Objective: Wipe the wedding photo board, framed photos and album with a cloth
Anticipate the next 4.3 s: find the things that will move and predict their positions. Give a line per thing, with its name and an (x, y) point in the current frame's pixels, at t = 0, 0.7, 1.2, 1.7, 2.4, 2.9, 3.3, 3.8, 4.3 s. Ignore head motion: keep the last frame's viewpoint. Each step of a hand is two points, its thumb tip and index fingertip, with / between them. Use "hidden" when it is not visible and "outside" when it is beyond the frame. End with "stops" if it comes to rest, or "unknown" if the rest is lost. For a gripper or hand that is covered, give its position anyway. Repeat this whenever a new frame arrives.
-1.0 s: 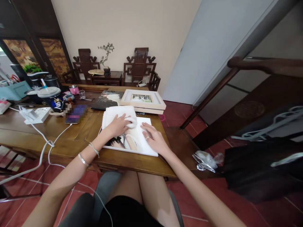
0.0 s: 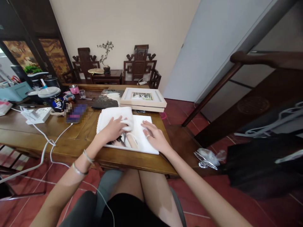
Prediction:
white cloth: (115, 120) (112, 117) (113, 141) (110, 113) (112, 117) (110, 132) (109, 127) (111, 121) (121, 123)
left hand: (125, 129)/(128, 129) (123, 125)/(126, 123) (119, 157)/(126, 160) (118, 122)/(116, 122) (113, 122)/(115, 124) (110, 144)/(115, 147) (111, 139)/(116, 140) (115, 130)/(119, 132) (127, 133)/(132, 134)

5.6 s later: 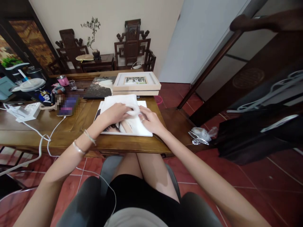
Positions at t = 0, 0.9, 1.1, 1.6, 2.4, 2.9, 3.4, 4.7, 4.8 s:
white cloth: (120, 107) (118, 113) (119, 131) (131, 118) (134, 101) (95, 107) (95, 121) (98, 105) (99, 110)
left hand: (128, 116)/(129, 115) (127, 124)/(129, 122) (126, 144)/(134, 142) (138, 133)/(144, 131) (147, 103)/(144, 105) (102, 115)/(106, 115) (103, 133)/(108, 133) (109, 112)/(112, 111) (110, 119)/(113, 117)
right hand: (139, 116)/(133, 110) (139, 115)/(134, 110) (141, 115)/(134, 108) (150, 102)/(144, 100) (139, 116)/(133, 112) (138, 116)/(132, 112) (130, 122)/(130, 112) stops

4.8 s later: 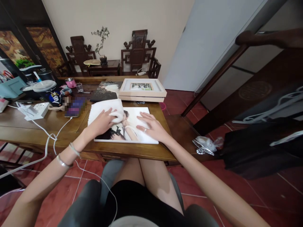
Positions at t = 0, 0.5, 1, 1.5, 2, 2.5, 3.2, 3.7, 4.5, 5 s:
white cloth: (106, 113) (104, 125) (106, 113) (110, 125) (108, 110) (115, 122) (103, 119) (106, 116) (112, 132) (116, 108)
left hand: (115, 122)/(119, 120) (112, 136)/(116, 135) (114, 122)/(118, 120) (119, 137)/(124, 138) (116, 118)/(118, 119) (122, 132)/(125, 136) (107, 130)/(107, 131) (108, 127)/(110, 128) (115, 147)/(120, 149) (124, 116)/(127, 116)

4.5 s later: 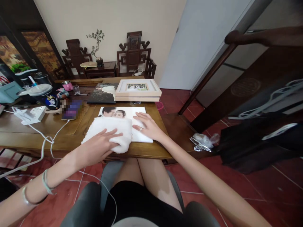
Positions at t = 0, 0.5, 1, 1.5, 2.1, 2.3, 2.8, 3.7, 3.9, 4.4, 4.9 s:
white cloth: (108, 133) (112, 109) (114, 131) (132, 138) (129, 106) (131, 107) (103, 109) (102, 113) (102, 107) (100, 129) (104, 105)
left hand: (112, 148)/(118, 150) (121, 117)/(124, 117) (121, 144)/(126, 142) (141, 155)/(144, 155) (139, 110)/(137, 113) (141, 110)/(138, 113) (111, 117)/(115, 116) (110, 120)/(112, 121) (111, 113)/(111, 115) (104, 142)/(107, 145) (113, 114)/(112, 113)
right hand: (133, 126)/(131, 117) (133, 126)/(132, 117) (135, 122)/(132, 115) (147, 111)/(140, 109) (134, 125)/(131, 119) (134, 125)/(132, 118) (135, 123)/(133, 118) (134, 125)/(134, 116) stops

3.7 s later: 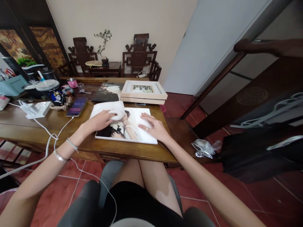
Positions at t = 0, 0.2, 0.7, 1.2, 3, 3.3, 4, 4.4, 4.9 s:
white cloth: (107, 112) (107, 105) (105, 128) (110, 104) (114, 121) (118, 107) (119, 125) (121, 111) (125, 132)
left hand: (115, 120)/(117, 121) (116, 113)/(116, 114) (109, 141)/(111, 144) (118, 114)/(116, 112) (115, 131)/(120, 132) (120, 113)/(124, 116) (120, 136)/(129, 135) (127, 118)/(131, 116) (125, 144)/(134, 145)
right hand: (139, 126)/(138, 117) (139, 126)/(138, 117) (138, 126)/(138, 117) (138, 126)/(138, 117) (139, 126)/(138, 117) (139, 126)/(138, 117) (143, 123)/(138, 117) (146, 122)/(139, 116) (147, 124)/(139, 116)

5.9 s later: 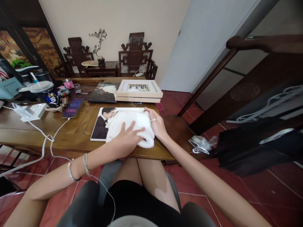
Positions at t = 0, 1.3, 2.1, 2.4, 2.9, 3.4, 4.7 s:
white cloth: (130, 129) (99, 112) (107, 129) (107, 106) (105, 126) (109, 105) (110, 104)
left hand: (132, 142)/(142, 142) (105, 119)/(110, 119) (109, 139)/(114, 142) (112, 114)/(115, 115) (106, 136)/(109, 141) (112, 109)/(111, 111) (115, 108)/(113, 111)
right hand: (151, 111)/(144, 108) (141, 120)/(138, 113) (139, 121)/(139, 114) stops

